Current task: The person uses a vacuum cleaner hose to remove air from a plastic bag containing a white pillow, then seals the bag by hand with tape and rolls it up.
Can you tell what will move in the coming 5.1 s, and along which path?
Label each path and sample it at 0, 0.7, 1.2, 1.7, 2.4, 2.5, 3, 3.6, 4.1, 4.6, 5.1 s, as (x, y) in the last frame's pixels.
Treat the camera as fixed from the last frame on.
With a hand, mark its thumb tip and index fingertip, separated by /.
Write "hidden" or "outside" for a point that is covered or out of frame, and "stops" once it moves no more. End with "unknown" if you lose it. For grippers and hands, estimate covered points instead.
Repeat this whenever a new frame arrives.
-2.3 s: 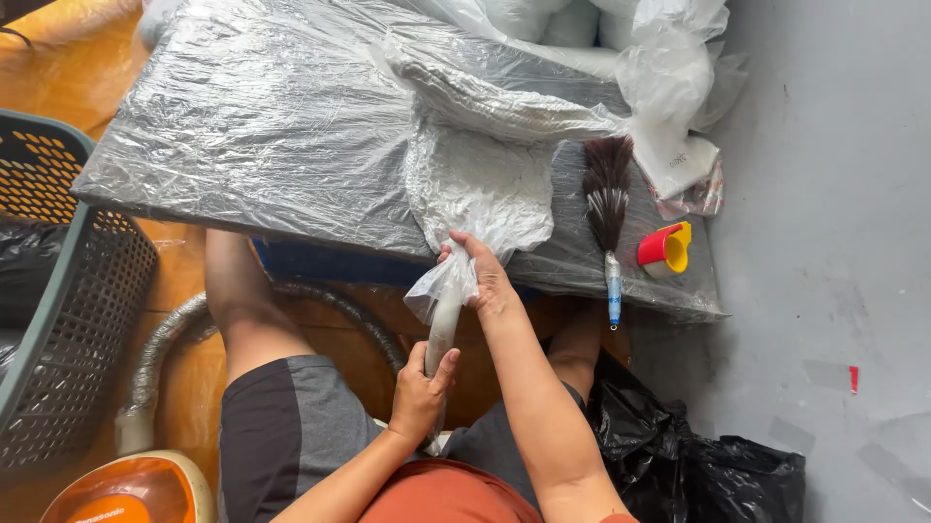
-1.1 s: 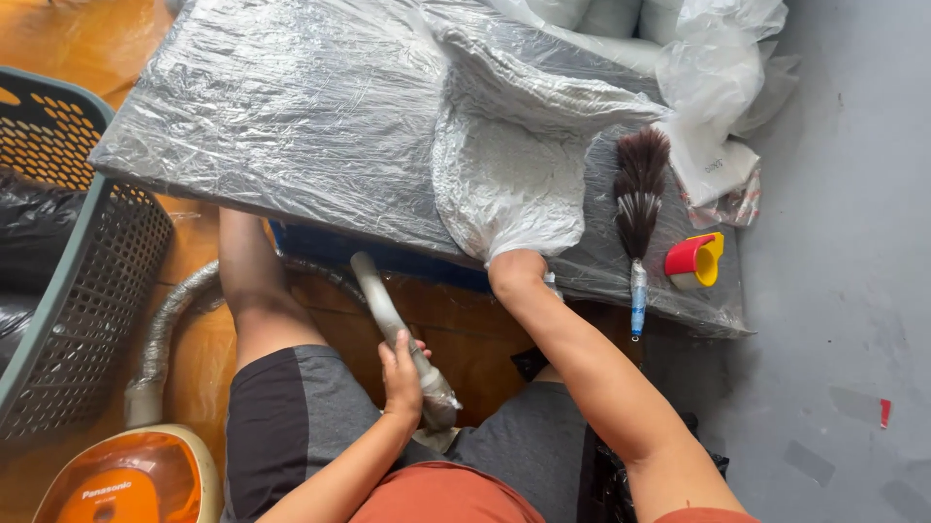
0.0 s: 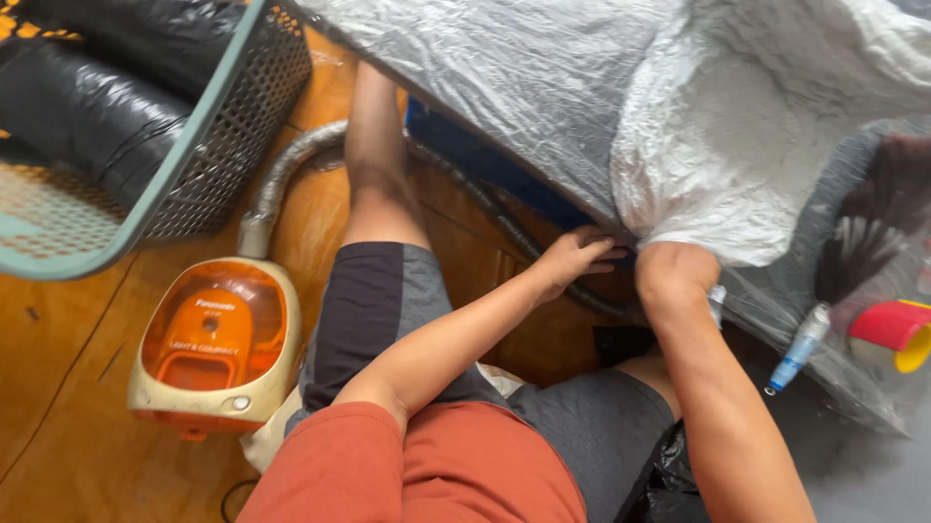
white pillow in a clear plastic bag: (749, 123) (675, 153) (690, 139) (698, 122) (731, 97) (734, 104) (752, 107) (846, 10) (720, 134) outside (741, 85)
left hand: (612, 239)/(613, 231) (240, 394)/(140, 381) (237, 400)/(146, 391) (226, 404)/(139, 386) (310, 245)/(304, 236) (437, 201)/(433, 192) (689, 115)/(605, 122) outside/(925, 133) (679, 127)/(605, 93) outside (697, 272)/(769, 219)
right hand: (683, 244)/(675, 245) (661, 265)/(668, 244) (660, 263)/(666, 244) (659, 262)/(665, 246) (641, 247)/(633, 241) (660, 239)/(647, 242) (682, 255)/(646, 254) (666, 267)/(658, 279) (623, 281)/(610, 288) (665, 258)/(683, 270) (620, 251)/(612, 261)

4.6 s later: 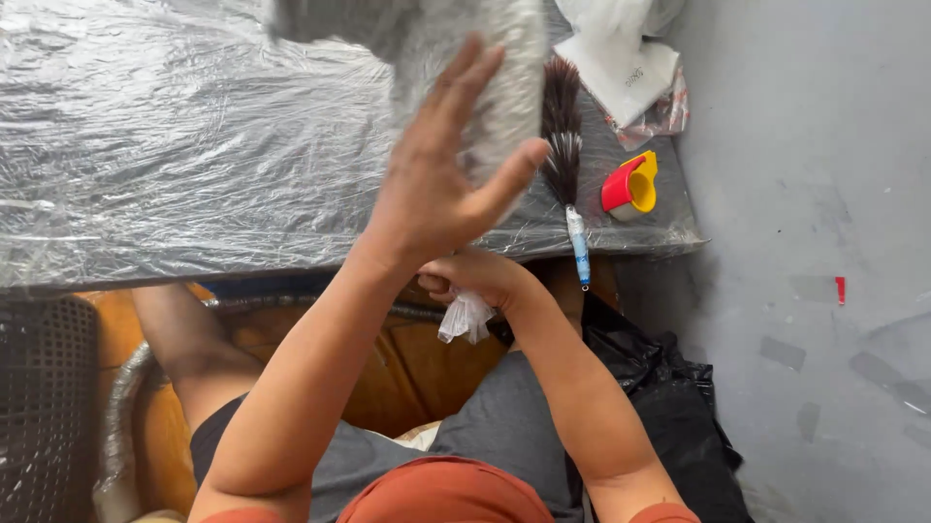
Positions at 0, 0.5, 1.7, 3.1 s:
white pillow in a clear plastic bag: (465, 65) (381, 130) (421, 182) (415, 190)
left hand: (541, 154)/(501, 47) (468, 256)/(476, 191) (342, 275)/(339, 250) (381, 288)/(386, 292)
right hand: (414, 272)/(428, 271) (412, 281)/(417, 290) (378, 271)/(376, 287) (546, 341)/(539, 329)

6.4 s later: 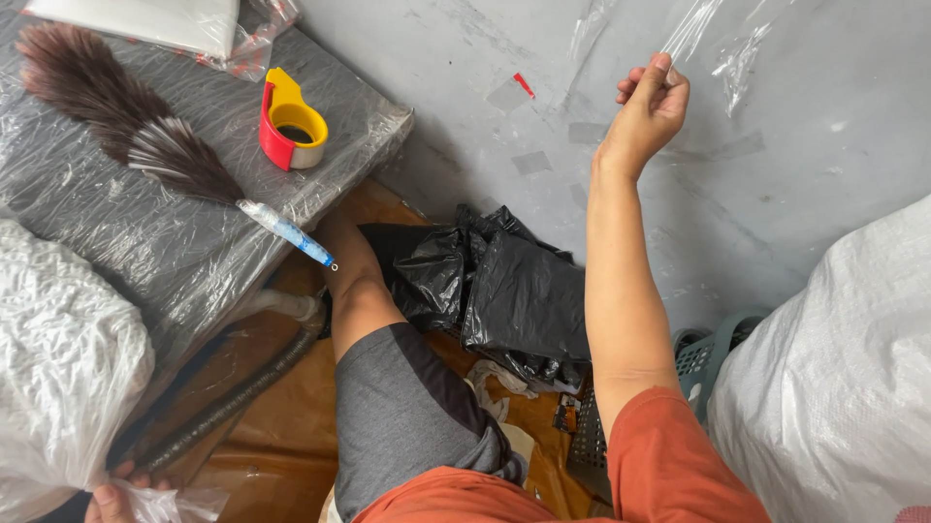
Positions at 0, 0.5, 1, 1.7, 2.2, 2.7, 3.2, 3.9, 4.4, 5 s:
white pillow in a clear plastic bag: hidden hidden (61, 354) outside outside outside outside outside outside outside
strip of clear tape: (692, 25) (697, 31) (643, 56) (249, 330) (155, 521) (117, 476) (157, 437) (172, 428) (177, 425) (178, 419)
right hand: (665, 59)/(648, 68) (669, 68)/(650, 68) (616, 121)/(603, 129) (297, 329)/(306, 345) (141, 519)/(190, 511) (120, 435)/(157, 443) (147, 416)/(178, 424) (196, 385)/(216, 395) (211, 348)/(222, 366) (222, 338)/(184, 361)

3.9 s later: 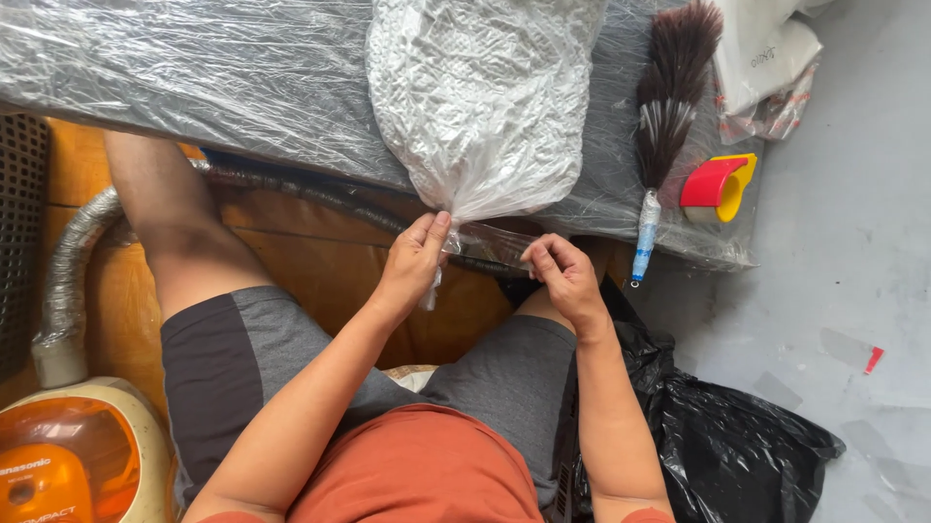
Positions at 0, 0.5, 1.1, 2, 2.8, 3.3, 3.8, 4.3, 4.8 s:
right hand: (535, 244)/(524, 259) (566, 240)/(550, 253) (565, 240)/(534, 221) (541, 244)/(531, 229) (540, 245)/(531, 230) (541, 241)/(531, 231) (537, 244)/(527, 234) (538, 236)/(534, 222) (541, 238)/(553, 224)

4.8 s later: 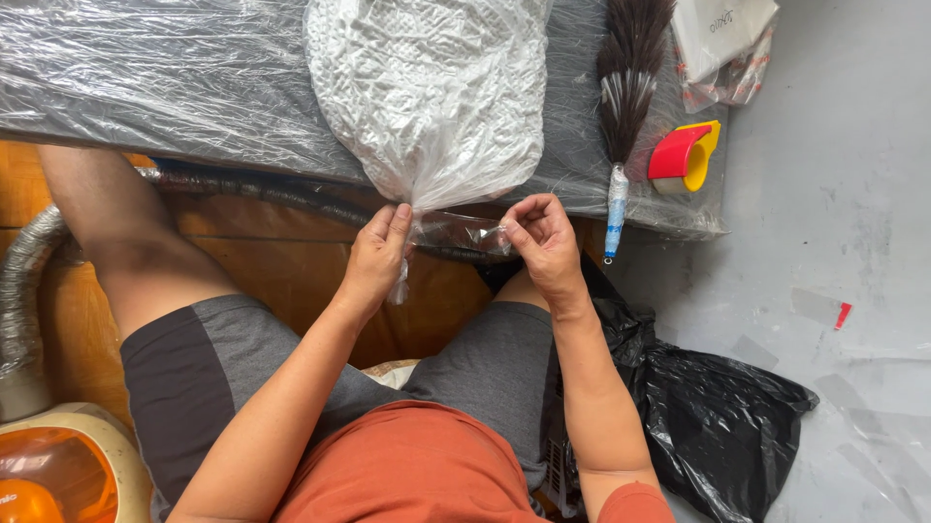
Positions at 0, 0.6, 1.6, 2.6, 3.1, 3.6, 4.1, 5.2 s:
white pillow in a clear plastic bag: (428, 80) (427, 79) (425, 81) (427, 84) (430, 87) (446, 71) (453, 72) (447, 67)
strip of clear tape: (463, 231) (463, 229) (455, 228) (456, 225) (490, 240) (772, 228) outside outside
left hand: (404, 206)/(414, 236) (401, 205)/(410, 234) (405, 205)/(415, 235) (407, 205)/(418, 236) (388, 205)/(400, 220) (377, 205)/(395, 227) (379, 199)/(396, 229) (373, 196)/(391, 231)
right hand: (508, 222)/(520, 206) (531, 222)/(516, 203) (503, 230)/(501, 216) (499, 228)/(493, 221) (527, 255)/(524, 247) (825, 277)/(820, 276) outside/(904, 255) outside/(888, 248)

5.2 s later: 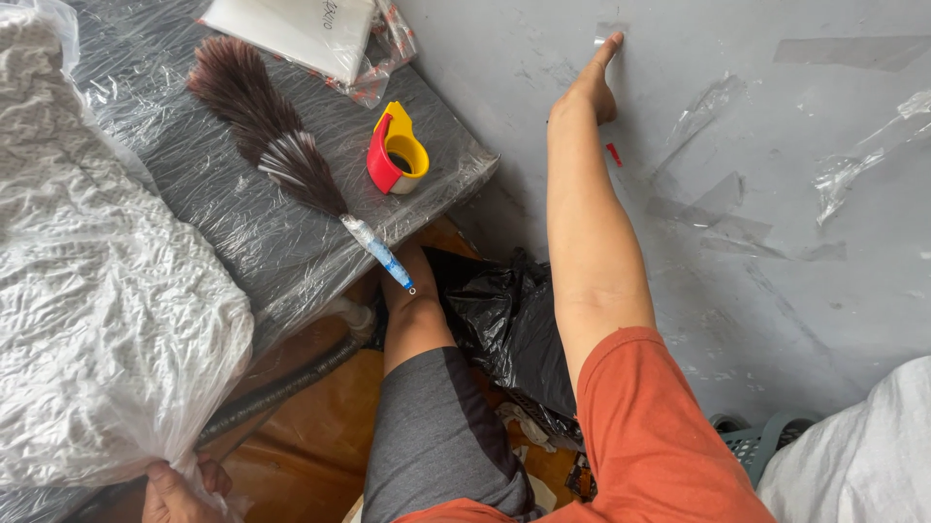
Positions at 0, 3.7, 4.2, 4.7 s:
white pillow in a clear plastic bag: (102, 298) hidden hidden (123, 320)
strip of clear tape: (608, 32) (608, 57) stops
strip of clear tape: hidden outside outside (893, 126)
right hand: (620, 34)/(591, 88) outside outside (847, 211)/(834, 224)

